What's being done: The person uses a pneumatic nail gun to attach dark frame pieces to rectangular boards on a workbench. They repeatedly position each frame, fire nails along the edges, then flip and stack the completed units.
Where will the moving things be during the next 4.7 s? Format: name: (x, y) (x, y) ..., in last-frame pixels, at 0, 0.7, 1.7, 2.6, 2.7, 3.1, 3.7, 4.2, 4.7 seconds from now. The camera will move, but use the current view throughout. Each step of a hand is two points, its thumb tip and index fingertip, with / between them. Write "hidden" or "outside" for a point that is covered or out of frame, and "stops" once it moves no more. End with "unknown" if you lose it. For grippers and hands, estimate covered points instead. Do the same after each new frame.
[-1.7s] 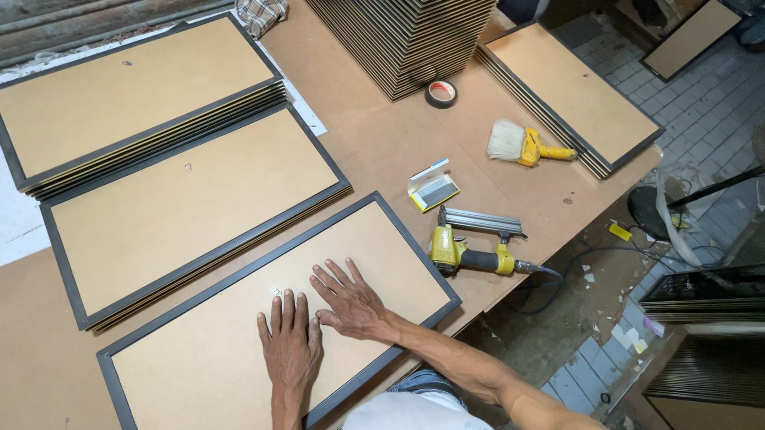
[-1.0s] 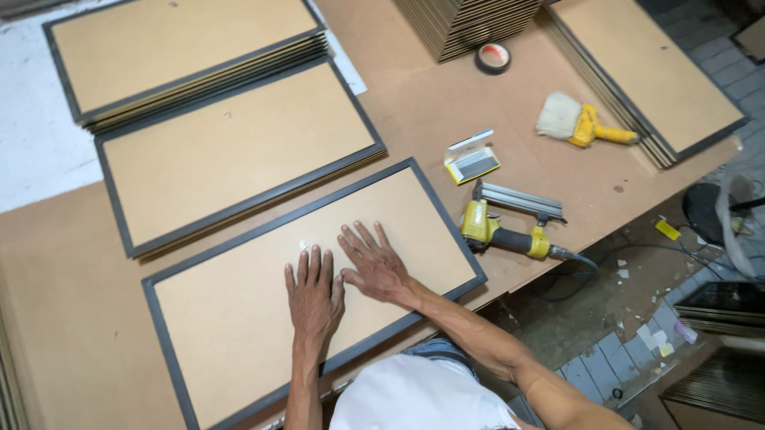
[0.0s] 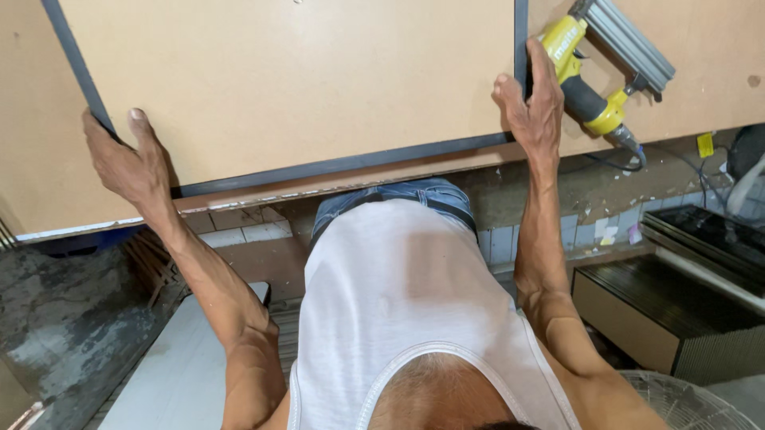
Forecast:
yellow pneumatic nail gun: (592, 78) (596, 34) (579, 47) (579, 47) (579, 47) (579, 47) (579, 47) (593, 11) outside
dark-framed rectangular board: (305, 66) (263, 42) (231, 13) outside stops
dark-framed rectangular board: hidden hidden (260, 133) (257, 49) (258, 46) (264, 50) (292, 18) stops
left hand: (138, 113)/(92, 107) (87, 89)/(49, 85) outside (77, 89)/(57, 107) (78, 88)/(58, 107) (118, 122)/(58, 98) (243, 131)/(170, 83) (284, 150)/(233, 82) (254, 169)/(177, 100)
right hand: (511, 81)/(534, 48) outside (524, 13)/(531, 30) (463, 75)/(476, 74) (464, 75)/(478, 74) (433, 145)/(470, 69) (582, 74)/(572, 69) outside unknown

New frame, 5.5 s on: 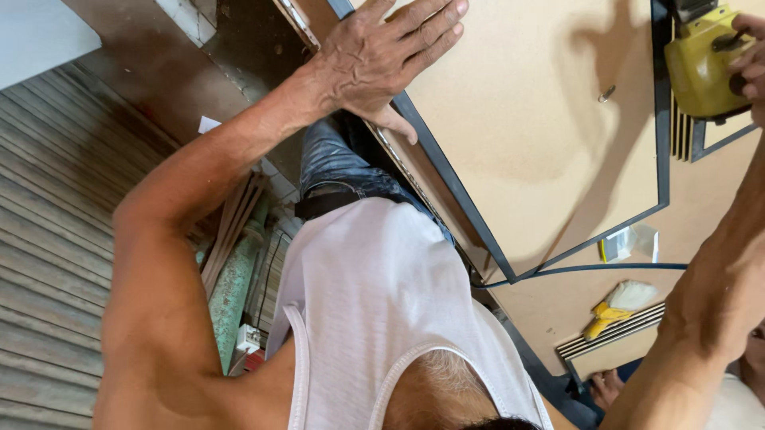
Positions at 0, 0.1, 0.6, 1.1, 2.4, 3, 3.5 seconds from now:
yellow pneumatic nail gun: (714, 66) (714, 64) (554, 166) (525, 147) (576, 279) (590, 295) (536, 314)
dark-framed rectangular board: (538, 102) (538, 102) (538, 102) (538, 102) (538, 102) (538, 102) (476, 79)
left hand: (404, 136)/(451, 27) (406, 138)/(451, 27) (411, 142)/(457, 26) (416, 151)/(461, 30) (459, 226)/(508, 162) (458, 194)/(497, 166) outside
right hand: (675, 81)/(690, 75) (671, 101)/(688, 95) (548, 202)/(556, 193) (562, 172)/(532, 180) (603, 332)/(590, 290) (592, 327)/(603, 315) (540, 328)/(537, 327)

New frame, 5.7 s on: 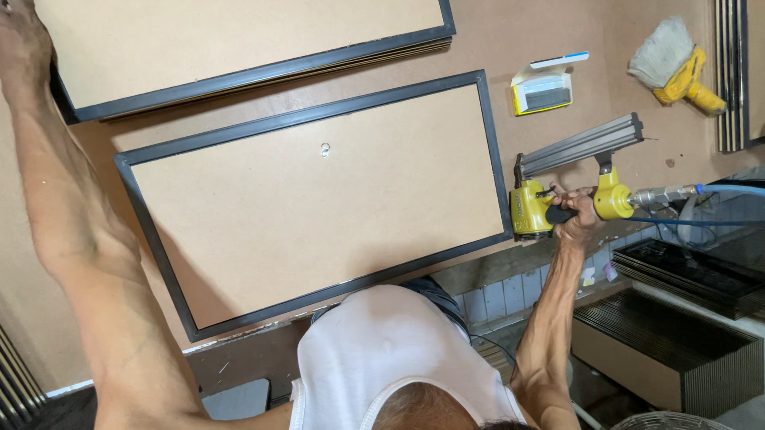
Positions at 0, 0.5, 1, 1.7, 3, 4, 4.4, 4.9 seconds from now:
yellow pneumatic nail gun: (571, 191) (569, 192) (583, 279) (443, 197) (434, 134) (495, 166) (490, 141) (489, 134)
right hand: (578, 194)/(582, 194) (574, 205)/(584, 190) (599, 290)/(604, 273) (429, 214)/(445, 198) (414, 135)/(430, 121) (495, 167)/(507, 156) (499, 134)/(505, 128) (499, 127)/(503, 118)

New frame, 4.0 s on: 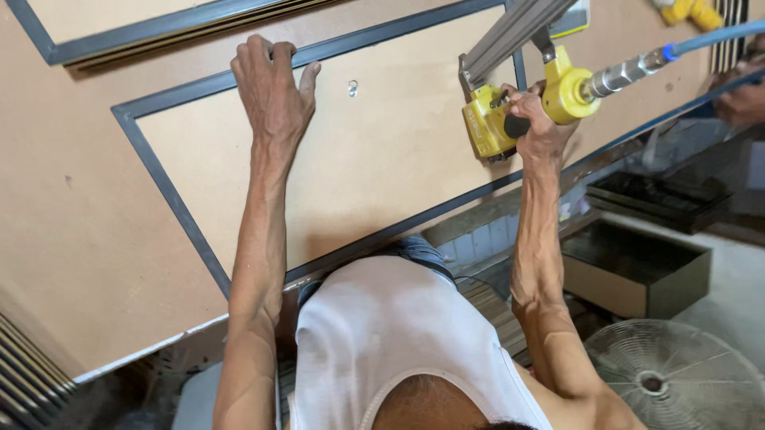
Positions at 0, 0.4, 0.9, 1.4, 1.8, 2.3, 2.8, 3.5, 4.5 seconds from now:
yellow pneumatic nail gun: (526, 96) (527, 67) (530, 58) (450, 81) (396, 84) (392, 80) (282, 57) (276, 89) (355, 45)
left hand: (315, 70)/(290, 52) (332, 70)/(304, 65) (337, 71)/(308, 63) (303, 70)/(284, 56) (283, 63)/(289, 46) (277, 88)/(252, 45) (283, 235)/(238, 212) (279, 220)/(233, 199) (306, 217)/(253, 201)
right hand: (527, 97)/(538, 84) (538, 57)/(543, 52) (543, 49)/(545, 39) (456, 83)/(461, 73) (399, 83)/(409, 65) (404, 94)/(406, 71) (308, 73)/(305, 65) (310, 109)/(308, 98) (380, 49)/(368, 41)

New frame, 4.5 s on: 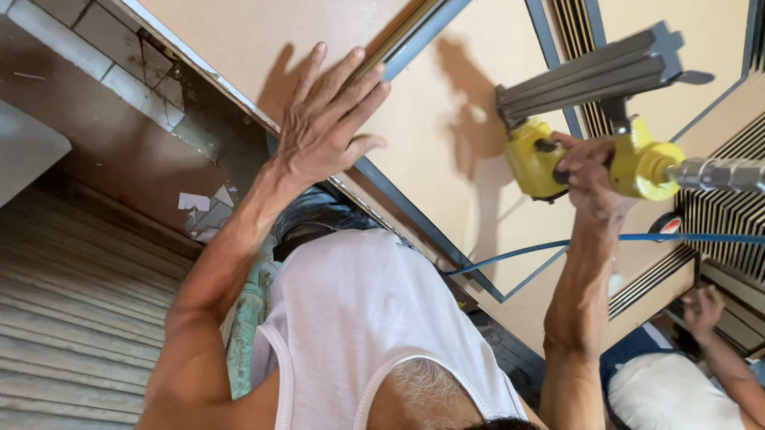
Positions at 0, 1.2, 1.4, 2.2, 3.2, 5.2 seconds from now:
yellow pneumatic nail gun: (580, 143) (638, 117) (590, 200) (519, 232) (551, 307) (543, 299)
left hand: (383, 154)/(388, 94) (385, 197)/(412, 122) (389, 201)/(415, 127) (396, 207)/(418, 131) (440, 259)/(473, 218) unknown
right hand: (581, 164)/(593, 156) (650, 147)/(647, 138) (594, 223)/(597, 215) (545, 255)/(546, 261) (575, 322)/(568, 314) unknown

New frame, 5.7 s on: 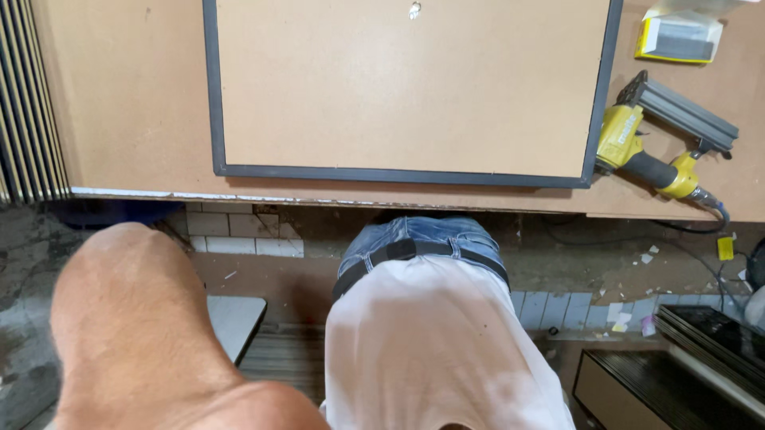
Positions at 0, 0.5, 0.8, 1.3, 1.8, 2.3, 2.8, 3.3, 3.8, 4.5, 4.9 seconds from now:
yellow pneumatic nail gun: (657, 153) (657, 153) (657, 153) (657, 153) (657, 153) (657, 153) (657, 153) (654, 150) (638, 154) (533, 121) (538, 120)
dark-framed rectangular board: (409, 72) (409, 72) (409, 72) (399, 64) outside outside outside stops

